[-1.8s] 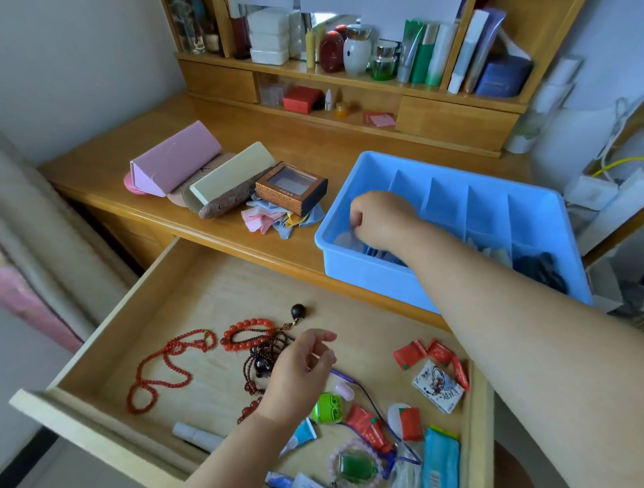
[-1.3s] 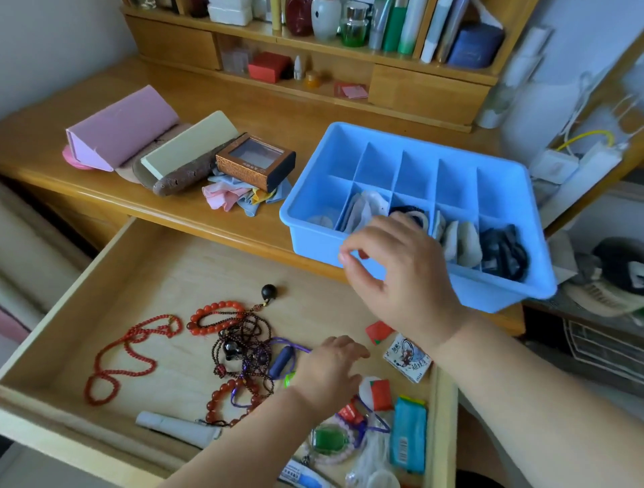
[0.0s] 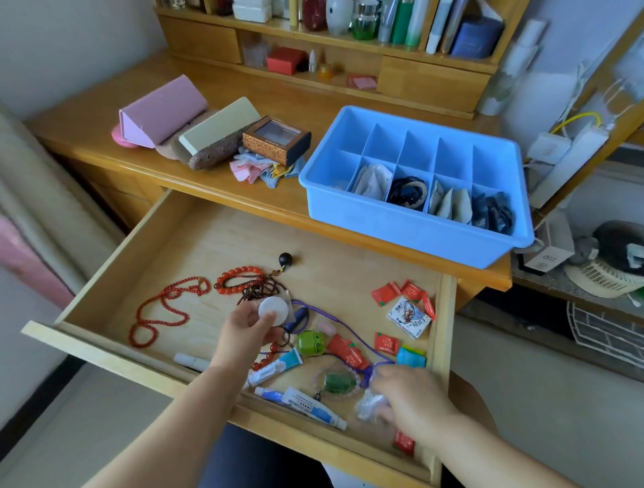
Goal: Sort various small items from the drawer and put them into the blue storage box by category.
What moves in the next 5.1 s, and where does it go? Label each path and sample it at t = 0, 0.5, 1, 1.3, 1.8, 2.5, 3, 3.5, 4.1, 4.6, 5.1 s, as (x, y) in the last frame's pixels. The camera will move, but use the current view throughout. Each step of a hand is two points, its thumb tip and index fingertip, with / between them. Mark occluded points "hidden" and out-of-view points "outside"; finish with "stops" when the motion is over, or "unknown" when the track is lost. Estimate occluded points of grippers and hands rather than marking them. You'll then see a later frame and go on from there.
white round pad in clear wrapper: (273, 310) (320, 326) (349, 337) (401, 316) (422, 310) (379, 345) (376, 322) (368, 251) (336, 167) (340, 161) (326, 187)
white round pad in clear wrapper: (370, 405) (326, 329) (344, 340) hidden hidden hidden hidden (349, 252) (292, 155) (295, 163) (296, 165)
small lime green case: (311, 343) (311, 343) (311, 343) (311, 343) (317, 349) (280, 342) (236, 334) stops
small pale pink case: (325, 327) (325, 327) (325, 327) (325, 327) (323, 324) (267, 327) hidden hidden (267, 325) stops
purple cord: (327, 316) (327, 316) (327, 316) (327, 316) (314, 313) (294, 318) stops
dark bead necklace: (264, 292) (264, 292) (264, 292) (264, 292) (264, 292) (249, 295) (245, 302) (245, 302) hidden hidden hidden
left hand: (271, 311)/(271, 308) (319, 315)/(315, 315) (214, 359)/(203, 343) (252, 356)/(238, 355) (312, 359)/(324, 319) (249, 324)/(249, 317) (316, 313)/(321, 306) (363, 262)/(339, 272) (285, 151)/(302, 158) (286, 162)/(303, 164) (288, 162)/(304, 165)
right hand: (373, 402)/(376, 400) (314, 312)/(305, 316) (345, 330)/(345, 329) (396, 306)/(394, 301) (420, 300)/(412, 297) (370, 341)/(370, 332) (368, 315)/(366, 308) (363, 252)/(364, 239) (337, 164)/(345, 168) (345, 157)/(336, 138) (330, 189)/(335, 182)

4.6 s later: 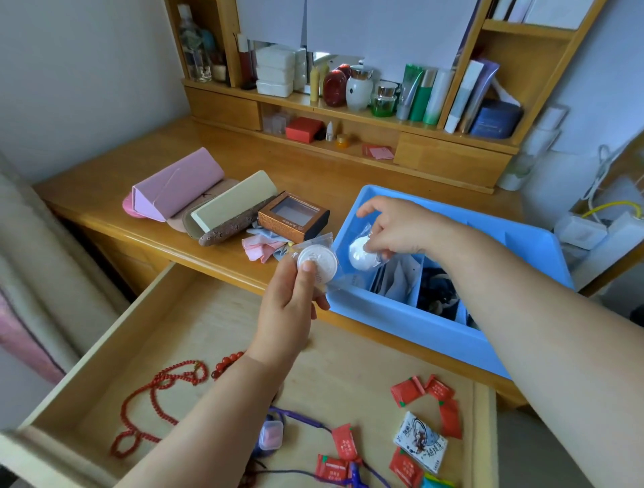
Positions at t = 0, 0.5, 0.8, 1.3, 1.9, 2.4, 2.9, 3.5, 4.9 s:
white round pad in clear wrapper: (363, 253) (347, 277) (348, 278) (351, 280) hidden hidden hidden hidden hidden
white round pad in clear wrapper: (317, 264) (318, 266) (320, 265) (364, 243) (348, 274) (354, 275) stops
white patterned square packet: (421, 442) (421, 442) (421, 442) (421, 442) (421, 442) (421, 442) (408, 437) (371, 228) (365, 251)
left hand: (306, 259)/(326, 262) (309, 260)/(326, 264) (312, 260)/(324, 274) (329, 256)/(342, 266) (333, 281)/(341, 266) (337, 317)/(345, 276) (332, 332)/(345, 274) (331, 333)/(341, 272) (376, 424)/(380, 414)
right hand: (369, 247)/(358, 225) (351, 279)/(357, 272) (355, 281)/(355, 275) (364, 230)/(364, 230) (346, 277)/(348, 266) (396, 292)/(396, 291) (412, 445)/(402, 395) (371, 222)/(376, 215) (417, 441)/(413, 414)

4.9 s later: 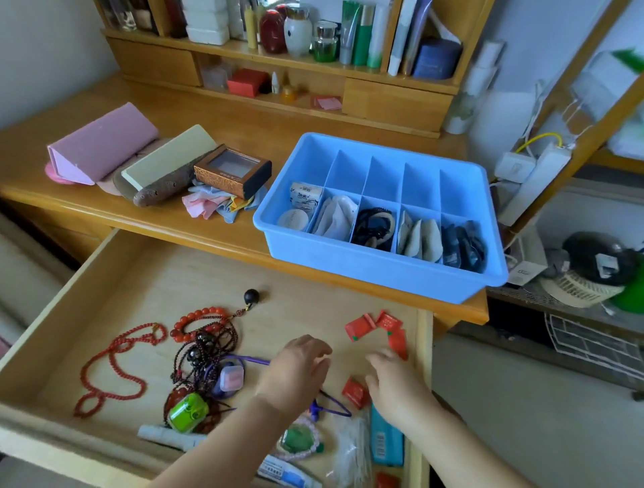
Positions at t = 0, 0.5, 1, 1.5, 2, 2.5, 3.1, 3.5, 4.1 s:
small red sachet: (360, 326) (357, 337) (253, 375) (275, 398) (237, 387) (240, 394) stops
small red sachet: (388, 322) (388, 322) (378, 320) (292, 374) hidden hidden hidden hidden hidden
small red sachet: (397, 343) (397, 343) (397, 343) (397, 343) (369, 359) (240, 374) hidden hidden hidden
small red sachet: (301, 376) (301, 376) (301, 376) (301, 376) (301, 376) (301, 376) (307, 355) (244, 392) hidden
small red sachet: (355, 392) (355, 392) (355, 392) (355, 392) (355, 392) (355, 392) (355, 392) (343, 385) (324, 372)
left hand: (327, 356)/(332, 347) (350, 338)/(352, 326) (252, 362)/(263, 344) (281, 378)/(293, 368) (240, 368)/(252, 359) (247, 366)/(256, 364) (245, 367)/(252, 361) (250, 366)/(258, 366) (251, 360)/(259, 358)
right hand: (365, 366)/(363, 345) (370, 346)/(367, 326) (377, 321)/(376, 323) (299, 373)/(300, 364) (371, 354)/(372, 350) (277, 360)/(278, 353) (313, 360)/(314, 368) (265, 376)/(263, 378) (319, 372)/(319, 372)

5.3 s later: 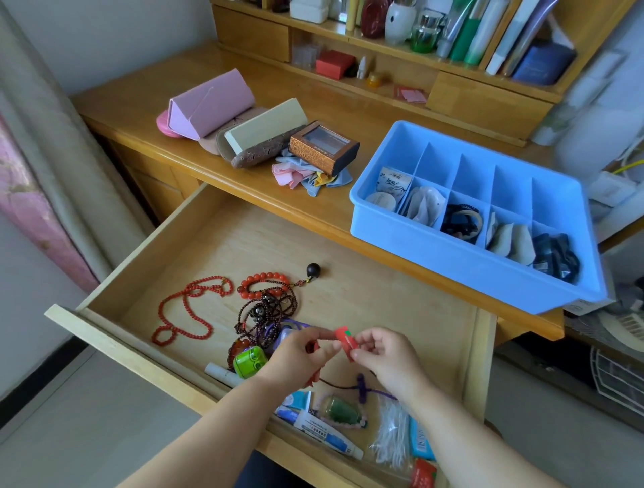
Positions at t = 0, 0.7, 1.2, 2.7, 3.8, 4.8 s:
small red sachet: (313, 375) (281, 352) (295, 365) (379, 272) (367, 161) (369, 168)
small red sachet: (423, 474) (423, 474) (423, 474) (401, 254) hidden hidden
left hand: (341, 341)/(340, 340) (284, 327)/(287, 315) (294, 343)/(308, 336) (409, 262)/(413, 268) (362, 124)/(374, 133) (378, 134)/(384, 140)
right hand: (351, 354)/(351, 346) (430, 464)/(436, 461) (411, 431)/(408, 434) (409, 246)/(410, 232) (382, 176)/(384, 181) (401, 171)/(399, 174)

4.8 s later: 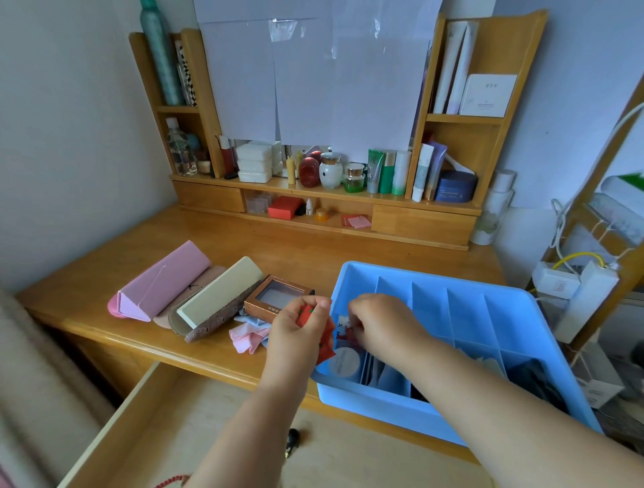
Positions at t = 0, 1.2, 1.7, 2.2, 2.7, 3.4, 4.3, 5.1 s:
small red sachet: (322, 335) (331, 348) (331, 348) (330, 346) (326, 337) (325, 335) (316, 319) hidden
left hand: (323, 299)/(331, 305) (335, 297)/(350, 308) (329, 298)/(346, 304) (328, 297)/(345, 302) (322, 284)/(335, 296) (315, 284)/(332, 289) (342, 306)/(329, 326) (317, 349)/(355, 358)
right hand: (357, 320)/(355, 326) (355, 289)/(352, 296) (353, 309)/(355, 311) (361, 326)/(361, 338) (340, 330)/(337, 330) (328, 303)/(326, 302) (337, 301)/(331, 300) (354, 319)/(352, 324)

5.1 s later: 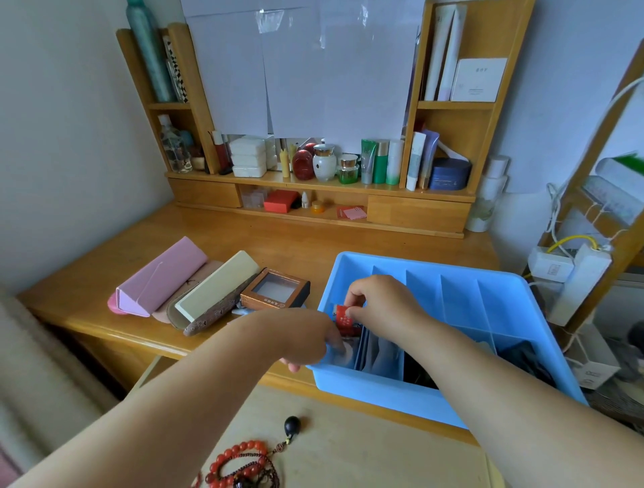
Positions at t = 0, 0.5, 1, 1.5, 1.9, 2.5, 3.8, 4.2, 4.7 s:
small red sachet: hidden hidden (318, 322) (305, 323) (309, 324) (330, 321) (335, 321) (330, 316) (335, 322)
left hand: (312, 338)/(350, 345) (310, 336)/(351, 342) (337, 269)/(350, 291) (302, 292)/(315, 302) (315, 319)/(322, 302) (367, 328)/(331, 316) (330, 343)/(352, 350) (329, 343)/(347, 345) (323, 291)/(331, 289)
right hand: (348, 307)/(346, 312) (340, 312)/(337, 319) (322, 294)/(318, 291) (361, 310)/(351, 314) (350, 299)/(346, 309) (328, 324)/(336, 322) (343, 317)/(341, 322) (340, 319)/(342, 328) (360, 283)/(347, 286)

